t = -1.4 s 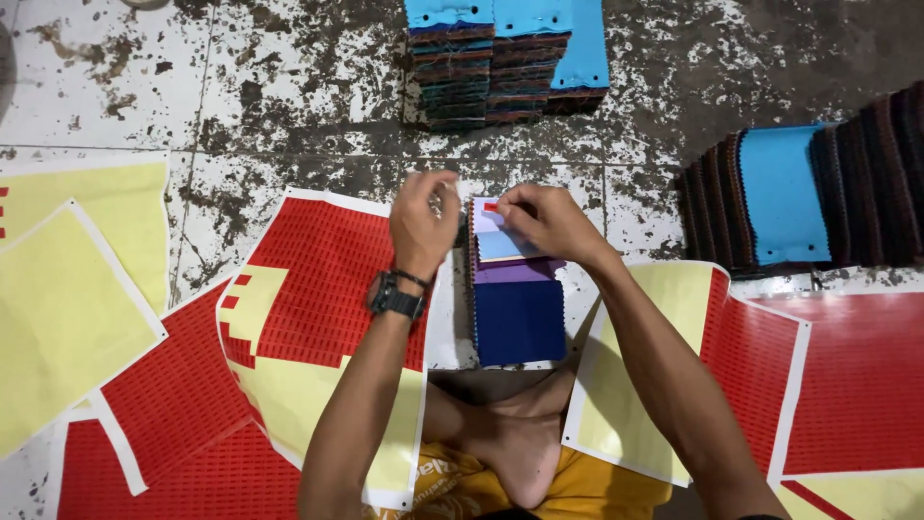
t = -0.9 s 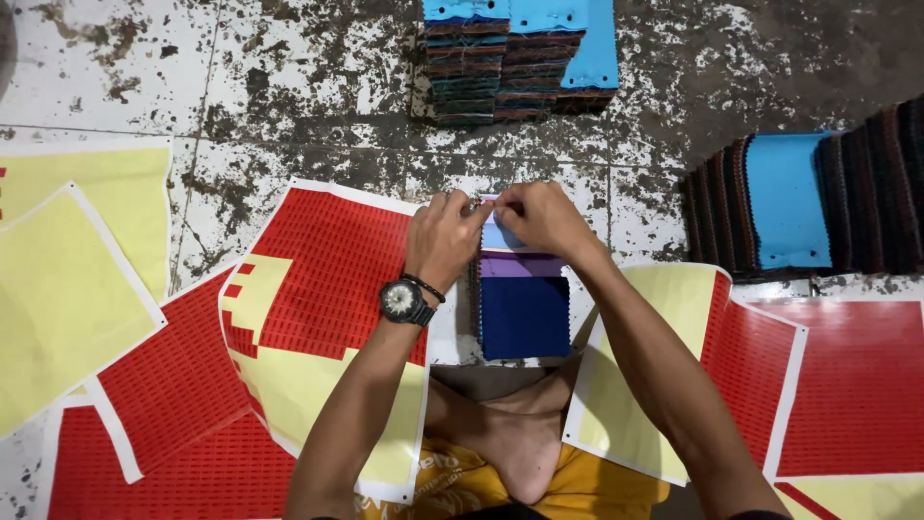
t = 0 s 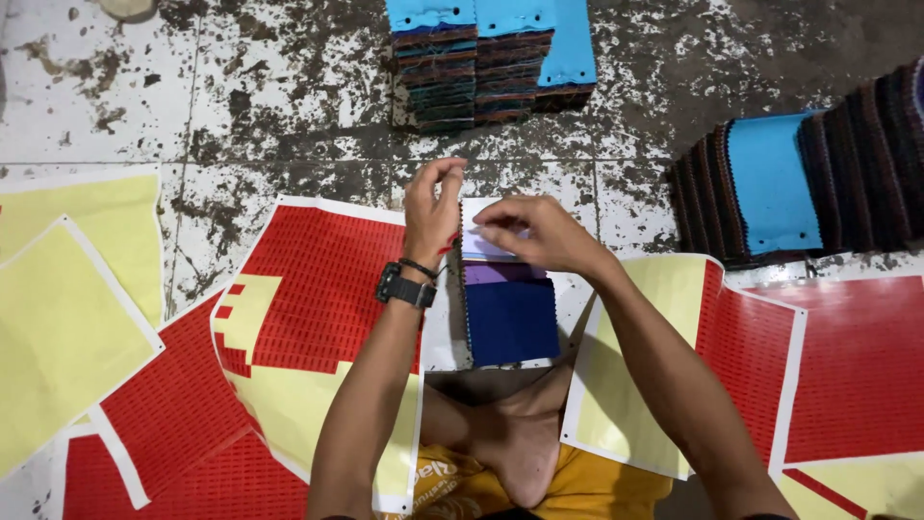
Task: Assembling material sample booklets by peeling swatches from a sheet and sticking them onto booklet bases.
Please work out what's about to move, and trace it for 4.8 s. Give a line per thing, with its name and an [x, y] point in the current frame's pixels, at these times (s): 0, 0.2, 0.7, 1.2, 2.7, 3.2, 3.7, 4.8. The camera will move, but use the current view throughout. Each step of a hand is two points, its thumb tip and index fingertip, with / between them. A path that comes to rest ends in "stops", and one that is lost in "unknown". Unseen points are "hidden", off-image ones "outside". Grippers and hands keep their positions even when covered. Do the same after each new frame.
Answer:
small red label sticker: [453, 238] [470, 233] [476, 208] [472, 207] hidden hidden hidden hidden
left hand: [456, 169]/[466, 162] [471, 166]/[477, 162] [432, 201]/[443, 198] [454, 222]/[469, 216] [435, 201]/[447, 199] [449, 221]/[468, 218] [444, 213]/[460, 197] [452, 207]/[470, 211]
right hand: [484, 234]/[475, 225] [479, 235]/[470, 230] [486, 217]/[482, 217] [485, 231]/[483, 221] [489, 217]/[489, 218] [495, 226]/[496, 212] [511, 201]/[515, 209] [509, 235]/[496, 217]

